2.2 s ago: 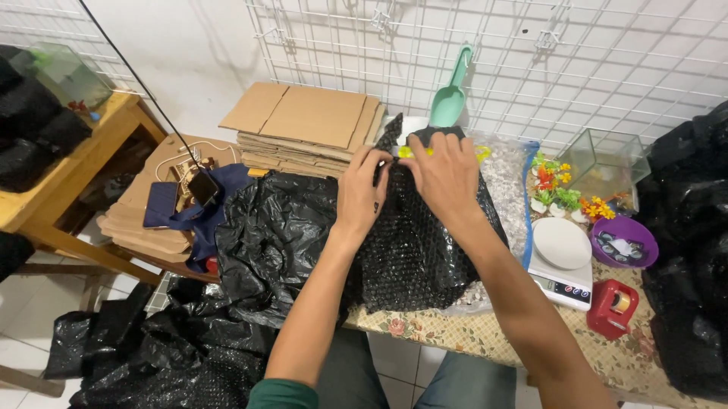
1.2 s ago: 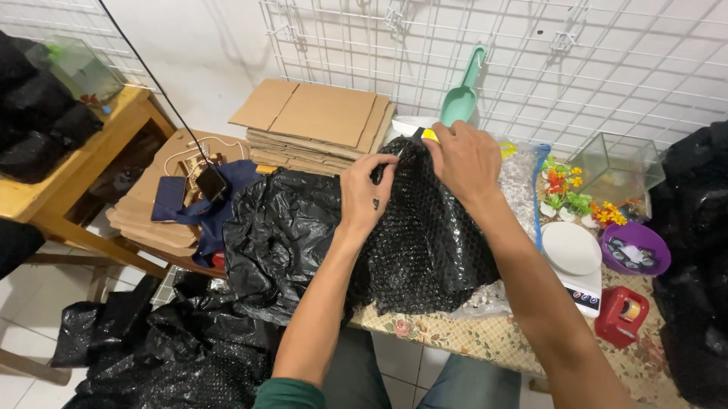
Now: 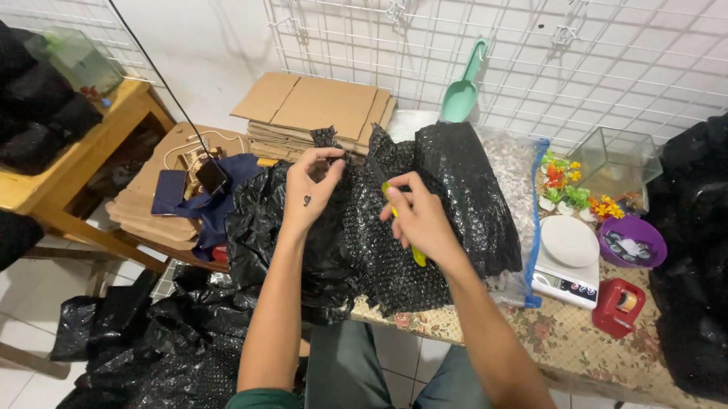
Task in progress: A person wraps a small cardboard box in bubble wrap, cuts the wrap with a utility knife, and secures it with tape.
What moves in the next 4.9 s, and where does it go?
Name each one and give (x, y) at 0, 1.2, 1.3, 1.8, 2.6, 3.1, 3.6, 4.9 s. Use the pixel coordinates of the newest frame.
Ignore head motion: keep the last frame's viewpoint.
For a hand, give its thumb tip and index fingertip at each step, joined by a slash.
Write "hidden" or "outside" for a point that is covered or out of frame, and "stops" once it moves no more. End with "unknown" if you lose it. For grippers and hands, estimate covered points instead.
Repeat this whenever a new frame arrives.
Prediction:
yellow utility knife: (403, 222) (372, 195) (369, 188) (373, 205) (374, 200) (380, 219) (384, 216) (372, 241)
left hand: (342, 166)/(341, 158) (374, 160)/(372, 160) (375, 163)/(375, 161) (383, 155)/(383, 153) (387, 150)/(390, 153) (382, 143)/(384, 145) (370, 185)/(350, 141) (359, 203)/(364, 195)
right hand: (393, 191)/(390, 186) (380, 202)/(375, 193) (378, 194)/(372, 185) (383, 210)/(376, 203) (383, 209)/(379, 200) (389, 229)/(384, 217) (392, 225)/(388, 207) (381, 249)/(372, 235)

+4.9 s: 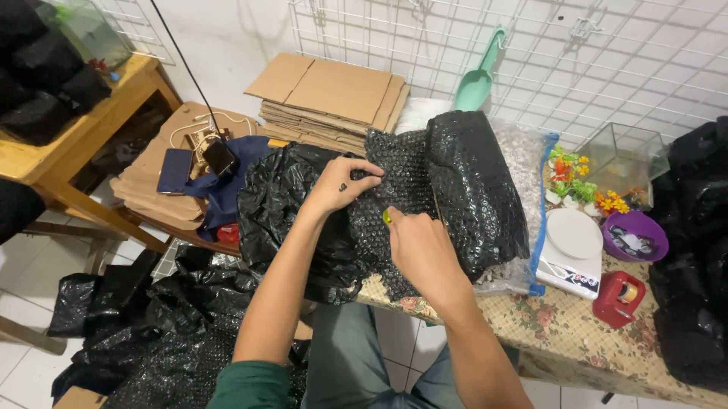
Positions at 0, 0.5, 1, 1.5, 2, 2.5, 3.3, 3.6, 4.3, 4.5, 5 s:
yellow utility knife: (388, 217) (388, 201) (388, 191) (391, 203) (392, 209) (382, 206) (384, 214) (385, 216) (381, 221) (382, 226) (377, 229)
black bubble wrap sheet: (436, 199) (434, 198) (439, 197) (437, 195) (436, 191) (434, 184) (427, 179) stops
small cardboard box: hidden hidden hidden (464, 186) (464, 186) (462, 189) (487, 179) stops
left hand: (375, 182)/(380, 174) (383, 169)/(391, 165) (388, 163)/(397, 160) (394, 158)/(402, 152) (393, 153)/(404, 148) (402, 150)/(411, 146) (365, 181)/(378, 163) (390, 198)/(393, 176) (400, 177)/(403, 169) (399, 174)/(405, 167) (378, 172)/(389, 164)
right hand: (397, 225)/(388, 212) (399, 206)/(395, 205) (396, 188)/(401, 204) (397, 206)/(401, 215) (402, 212)/(402, 224) (391, 212)/(386, 210) (393, 224)/(384, 208) (393, 225)/(386, 208) (389, 230)/(382, 220) (389, 234)/(382, 222) (382, 235)/(373, 219)

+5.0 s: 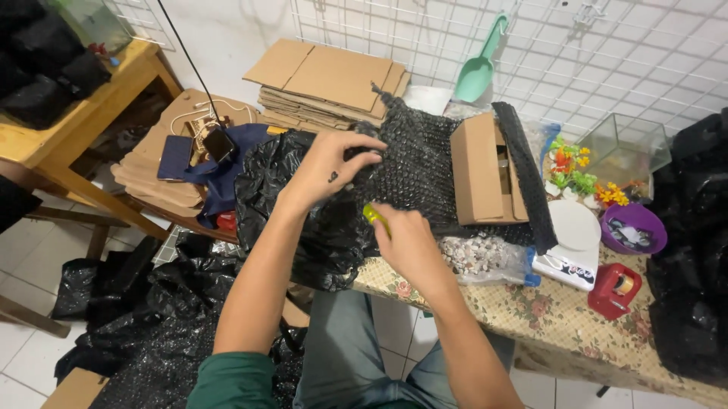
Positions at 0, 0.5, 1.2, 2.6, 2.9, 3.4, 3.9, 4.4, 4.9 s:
yellow utility knife: (374, 217) (381, 212) (381, 198) (465, 217) (517, 188) (591, 149) (601, 41) (600, 38) (569, 41)
black bubble wrap sheet: (423, 170) (420, 169) (406, 172) stops
left hand: (375, 159)/(386, 150) (330, 141)/(338, 138) (307, 153)/(306, 148) (472, 183)/(474, 189) (504, 169)/(500, 175) (533, 162)/(530, 155) (468, 119)/(476, 132) (460, 124)/(470, 134) (455, 147)/(462, 125)
right hand: (379, 223)/(370, 207) (388, 222)/(382, 200) (368, 204)/(377, 199) (472, 217)/(486, 180) (551, 200)/(564, 188) (602, 144)/(595, 136) (609, 37)/(626, 25) (595, 44)/(606, 32) (558, 87)/(592, 67)

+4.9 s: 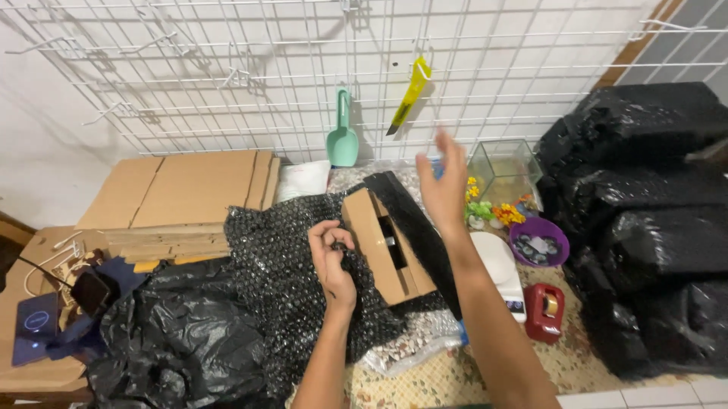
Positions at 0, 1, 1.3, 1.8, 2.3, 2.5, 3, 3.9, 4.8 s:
black bubble wrap sheet: (298, 278) (307, 289) (310, 292) (323, 291) (341, 290) (368, 306) (379, 281) (383, 267) (393, 294)
small cardboard box: (387, 247) (386, 241) (385, 240) (381, 247) (385, 246) (381, 266) (382, 278) (382, 263) (392, 289)
left hand: (341, 248)/(340, 223) (425, 285)/(378, 238) (415, 288)/(410, 270) (379, 289)/(389, 267) (297, 280)/(282, 252) (360, 270)/(364, 262) (386, 276)/(390, 219) (374, 246)/(373, 229) (359, 304)/(321, 258)
right hand: (418, 156)/(439, 130) (419, 260)/(431, 249) (412, 266)/(427, 255) (384, 274)/(393, 267) (392, 295)/(396, 259) (414, 310)/(395, 282) (387, 363)/(397, 279) (395, 304)/(420, 244) (432, 294)/(445, 253)

